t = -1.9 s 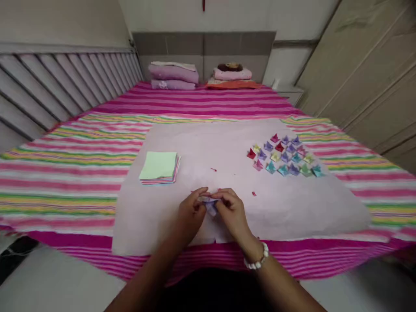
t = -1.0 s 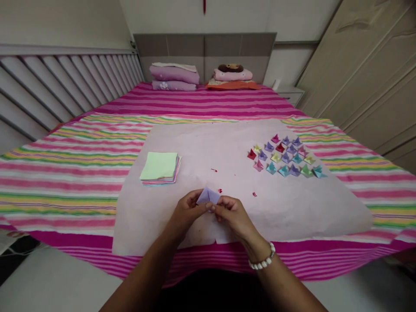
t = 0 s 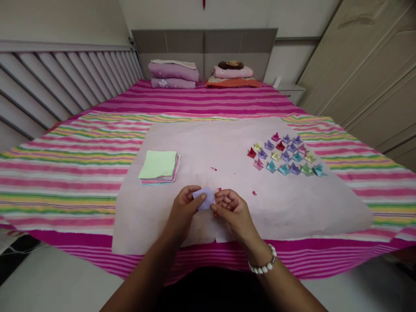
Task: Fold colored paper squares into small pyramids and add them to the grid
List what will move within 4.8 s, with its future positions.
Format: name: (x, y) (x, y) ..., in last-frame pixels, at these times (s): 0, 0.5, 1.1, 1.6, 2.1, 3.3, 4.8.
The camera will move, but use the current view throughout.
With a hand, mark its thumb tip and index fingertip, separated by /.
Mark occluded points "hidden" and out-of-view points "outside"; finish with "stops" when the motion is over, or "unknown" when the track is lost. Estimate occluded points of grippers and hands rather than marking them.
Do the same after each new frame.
lavender folded origami paper: (204, 198) (203, 201) (207, 205) (209, 204) (209, 205) (210, 200) (210, 201)
left hand: (207, 193)/(202, 188) (210, 203)/(209, 199) (210, 211)/(213, 203) (211, 212)/(212, 200) (212, 216)/(212, 197) (217, 206)/(215, 199) (206, 208)/(214, 201)
right hand: (211, 205)/(216, 197) (214, 205)/(218, 201) (218, 203)/(217, 200) (220, 202)/(219, 201) (219, 203)/(220, 201) (216, 202)/(219, 205) (210, 203)/(216, 208)

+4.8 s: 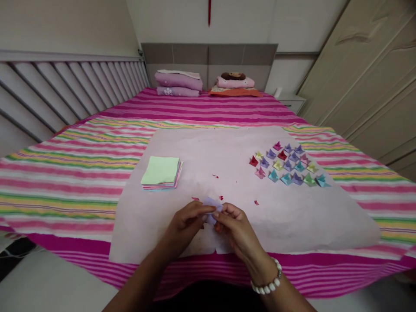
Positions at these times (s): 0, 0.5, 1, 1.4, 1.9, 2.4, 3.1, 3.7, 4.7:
lavender folded origami paper: (212, 210) (209, 208) (210, 209) (212, 209) (211, 214) (209, 215) (211, 216) (212, 219) (210, 213)
left hand: (207, 217)/(216, 210) (210, 219)/(215, 215) (207, 208)/(200, 199) (210, 216)/(211, 204) (209, 215)/(209, 216) (204, 208)/(209, 211) (209, 219)/(204, 218) (207, 217)/(210, 216) (208, 218)/(212, 210)
right hand: (212, 212)/(218, 217) (220, 210)/(217, 219) (214, 209)/(216, 216) (218, 210)/(224, 196) (214, 215)/(213, 210) (215, 213)/(216, 211) (215, 210)/(216, 217) (215, 214)/(213, 214) (215, 216)/(210, 216)

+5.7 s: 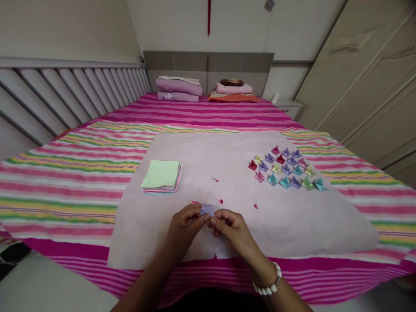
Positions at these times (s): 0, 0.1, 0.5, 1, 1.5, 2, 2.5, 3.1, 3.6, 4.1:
left hand: (209, 217)/(209, 222) (210, 215)/(208, 215) (208, 208)/(206, 207) (207, 206)/(202, 223) (206, 209)/(204, 203) (206, 212)/(203, 210) (210, 218)/(208, 214) (207, 215)/(210, 217) (209, 217)/(202, 209) (208, 220)/(210, 213)
right hand: (208, 220)/(211, 226) (209, 219)/(211, 225) (206, 219)/(209, 227) (202, 218)/(204, 230) (208, 212)/(210, 224) (212, 214)/(213, 203) (211, 215)/(213, 213) (214, 216)/(213, 214) (209, 216)/(214, 208) (210, 218)/(215, 214)

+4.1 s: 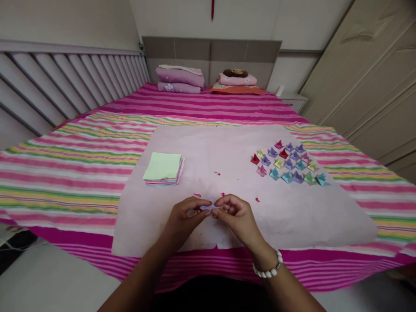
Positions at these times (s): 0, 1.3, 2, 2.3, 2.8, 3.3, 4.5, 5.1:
lavender folded origami paper: (209, 207) (216, 221) (216, 220) (219, 218) (223, 214) (223, 212) (217, 194) (218, 194)
left hand: (210, 211)/(212, 204) (216, 220)/(209, 229) (216, 214)/(210, 226) (219, 215)/(215, 227) (216, 214)/(217, 212) (219, 212)/(220, 212) (214, 193)/(216, 194) (214, 192)/(214, 192)
right hand: (213, 210)/(217, 206) (219, 218)/(222, 223) (224, 219)/(219, 214) (225, 222)/(221, 212) (230, 215)/(227, 209) (226, 212)/(224, 207) (221, 196)/(220, 196) (226, 195)/(225, 195)

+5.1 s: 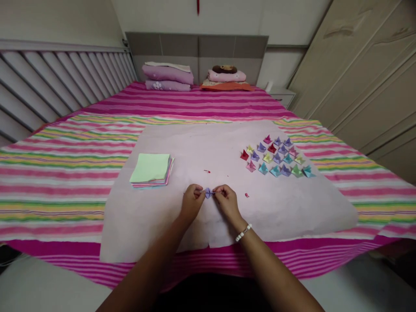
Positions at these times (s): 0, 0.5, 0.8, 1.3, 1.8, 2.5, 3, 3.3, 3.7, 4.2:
lavender folded origami paper: (208, 192) (208, 193) (209, 193) (206, 192) (207, 192) (240, 159) (260, 135) (257, 137) stops
left hand: (204, 191)/(204, 190) (202, 197)/(210, 193) (203, 196)/(210, 191) (206, 192)/(209, 192) (206, 192)/(210, 193) (195, 178)/(195, 172) (196, 181)/(194, 174) (196, 182)/(195, 175) (197, 181)/(197, 174) (193, 180)/(197, 175)
right hand: (216, 193)/(215, 193) (217, 193)/(214, 193) (216, 194)/(211, 193) (217, 196)/(208, 193) (214, 194)/(210, 196) (248, 165)/(242, 162) (260, 134)/(263, 132) (256, 138)/(259, 136) (256, 135)/(257, 134) (198, 175)/(193, 174)

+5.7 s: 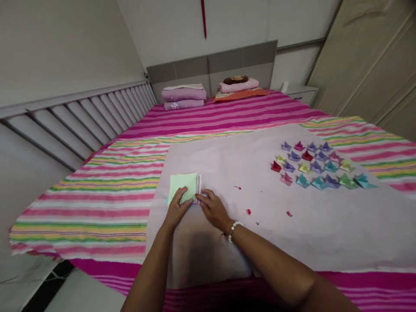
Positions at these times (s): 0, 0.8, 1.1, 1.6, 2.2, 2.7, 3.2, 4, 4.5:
light green paper square: (183, 188) (183, 188) (183, 187) (168, 187) (228, 211) (249, 212) (253, 229) (248, 225) (246, 220)
left hand: (192, 199)/(188, 189) (190, 197)/(188, 188) (190, 197)/(190, 192) (161, 185)/(162, 187) (232, 230)/(246, 228) (221, 210)/(212, 196) (237, 226)/(234, 219) (231, 237)/(227, 228) (230, 219)/(206, 193)
right hand: (202, 202)/(194, 194) (200, 204)/(193, 196) (200, 204)/(193, 196) (200, 203)/(195, 193) (241, 204)/(229, 201) (261, 206)/(252, 203) (262, 226)/(256, 223) (276, 237)/(272, 231) (263, 219)/(261, 204)

